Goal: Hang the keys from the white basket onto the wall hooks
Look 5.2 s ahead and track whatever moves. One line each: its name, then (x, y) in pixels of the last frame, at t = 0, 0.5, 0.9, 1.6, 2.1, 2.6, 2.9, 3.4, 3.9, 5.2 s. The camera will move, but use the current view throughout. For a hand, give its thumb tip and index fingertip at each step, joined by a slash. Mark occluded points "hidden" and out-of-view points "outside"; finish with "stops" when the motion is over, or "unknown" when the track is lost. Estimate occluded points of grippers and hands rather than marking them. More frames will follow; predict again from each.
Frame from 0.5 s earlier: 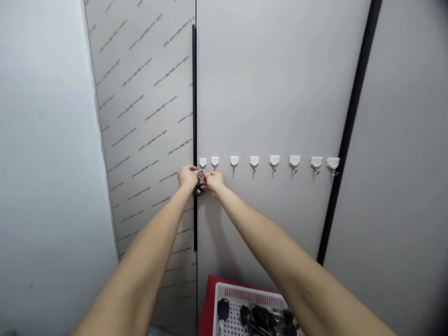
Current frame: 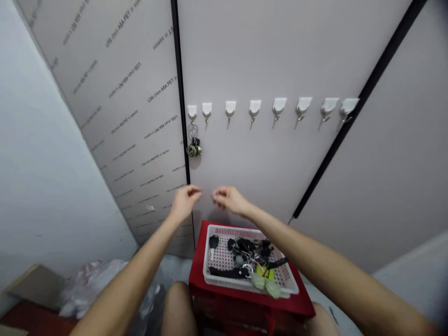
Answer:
black-headed keys on a ring: (214, 243) (218, 242) (221, 241) (219, 215) (204, 129) (206, 136) stops
fanned bunch of black-headed keys: hidden hidden hidden hidden hidden hidden (236, 246) (237, 248) (238, 248) (228, 230)
left hand: (200, 192)/(202, 190) (219, 246)/(223, 241) (216, 249)/(223, 228) (218, 217)/(220, 211) (202, 136)/(203, 127) (215, 200)/(218, 191) (231, 247)/(235, 239) (233, 250)/(233, 244) (228, 250)/(235, 243) (226, 222)/(226, 214)
right hand: (215, 195)/(213, 199) (231, 243)/(224, 241) (227, 245)/(223, 247) (222, 209)/(218, 215) (209, 118)/(206, 122) (227, 190)/(222, 188) (246, 247)/(242, 246) (241, 244)/(241, 247) (238, 242)/(240, 248) (234, 230)/(226, 226)

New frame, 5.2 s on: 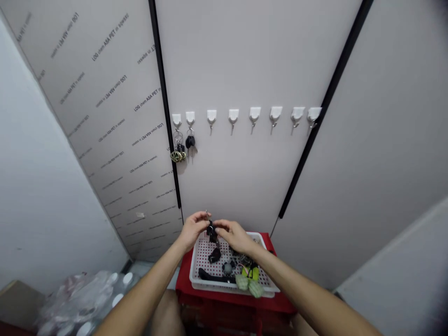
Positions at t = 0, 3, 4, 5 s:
fanned bunch of black-headed keys: (211, 231) (246, 194) (211, 139) (211, 139)
right hand: (217, 231)/(210, 228) (255, 187)/(253, 189) (224, 166)/(220, 162) (233, 237)/(231, 240)

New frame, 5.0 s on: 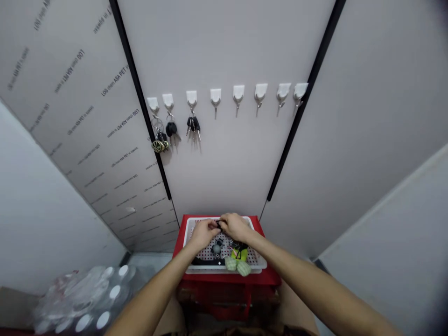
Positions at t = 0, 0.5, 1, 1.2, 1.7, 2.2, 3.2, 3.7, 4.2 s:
small black key set: (220, 225) (221, 208) (220, 204) (223, 184) (213, 119) stops
strap keychain with green bow and neon tag: (236, 260) (236, 260) (236, 260) (236, 260) (236, 260) (236, 260) (229, 235) (235, 221) (237, 223)
left hand: (216, 229)/(216, 226) (218, 212)/(220, 204) (219, 196)/(222, 200) (223, 174)/(222, 177) (212, 122)/(216, 112) (226, 242)/(229, 237) (229, 226)/(226, 230) (234, 239)/(234, 226) (218, 243)/(220, 245)
right hand: (222, 222)/(220, 225) (224, 206)/(221, 211) (227, 200)/(222, 199) (227, 177)/(225, 182) (216, 111)/(216, 116) (251, 240)/(240, 239) (237, 246)/(230, 224) (237, 220)/(235, 213) (241, 220)/(240, 215)

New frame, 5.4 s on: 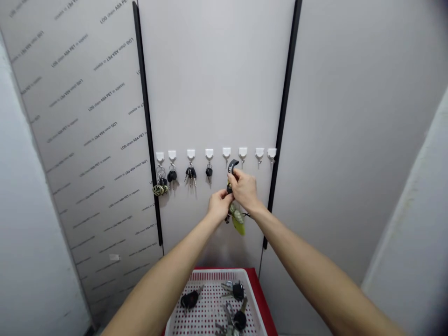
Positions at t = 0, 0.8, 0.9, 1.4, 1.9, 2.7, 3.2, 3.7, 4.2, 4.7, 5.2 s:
strap keychain with green bow and neon tag: (236, 207) (232, 211) (231, 210) (224, 207) (225, 208) stops
black keys with silver clip: (236, 290) (236, 290) (236, 290) (236, 290) (236, 290) (233, 301) (231, 295) (246, 188) (242, 184) stops
pair of black-headed keys: (190, 299) (190, 299) (190, 299) (190, 299) (190, 299) (190, 299) (190, 299) (190, 299) (190, 299) (196, 298) (213, 270)
left hand: (234, 196)/(235, 200) (231, 195)/(232, 200) (229, 194)/(231, 199) (218, 202)/(222, 202) (209, 220)/(212, 212) (217, 307)/(222, 306) (219, 312)/(222, 291) (243, 212)/(243, 204) (204, 255)/(208, 247) (189, 302)/(197, 293) (208, 265)/(208, 268)
right hand: (229, 175)/(229, 182) (228, 170)/(228, 172) (227, 169)/(228, 171) (226, 180)/(229, 180) (222, 159)/(223, 160) (240, 291)/(240, 293) (231, 287)/(232, 286) (245, 172)/(246, 173) (243, 186)/(244, 180) (202, 303)/(196, 293) (218, 265)/(216, 264)

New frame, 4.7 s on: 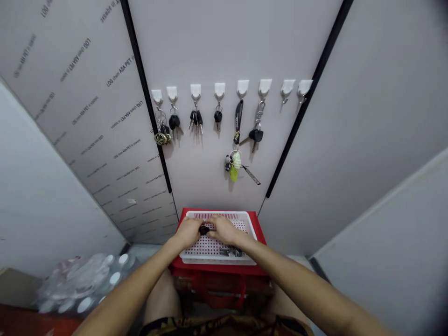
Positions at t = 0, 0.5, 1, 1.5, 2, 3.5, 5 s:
pair of black-headed keys: (204, 230) (221, 210) (264, 153) (281, 117) stops
bunch of silver and black keys: (232, 251) (232, 251) (232, 251) (232, 251) (232, 251) (233, 215) (306, 107)
left hand: (198, 232)/(205, 226) (215, 206)/(216, 209) (256, 160)/(259, 151) (254, 165)/(257, 156) (225, 250)/(228, 240) (228, 211)/(229, 211) (257, 177)/(260, 168)
right hand: (210, 233)/(205, 226) (225, 207)/(222, 206) (269, 141)/(264, 148) (293, 103)/(286, 110) (245, 239)/(240, 235) (239, 219)/(233, 213) (316, 96)/(314, 95)

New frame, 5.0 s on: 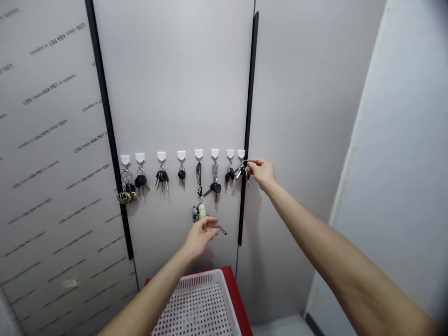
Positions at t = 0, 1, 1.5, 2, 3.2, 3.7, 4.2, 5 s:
strap keychain with green bow and neon tag: (200, 208) (200, 208) (200, 208) (200, 208) (178, 298) (172, 303) (168, 307) (145, 316)
black keys with silver clip: (216, 185) (216, 185) (216, 185) (216, 185) (216, 185) (216, 185) (216, 185) (215, 166)
pair of black-headed keys: (230, 175) (230, 175) (230, 175) (230, 175) (230, 175) (239, 166) (236, 158) (227, 160)
bunch of silver and black keys: (244, 169) (234, 178) (234, 178) (238, 171) (205, 297) (209, 294) stops
left hand: (216, 232)/(218, 222) (185, 206)/(164, 172) (188, 222)/(173, 190) (189, 215)/(186, 205) (183, 256)/(185, 266) unknown
right hand: (246, 163)/(245, 162) (200, 206)/(212, 172) (203, 208)/(208, 182) (239, 172)/(240, 174) (209, 283)/(210, 290) (235, 161)/(235, 159) (232, 155)/(232, 158) (219, 157)/(220, 163)

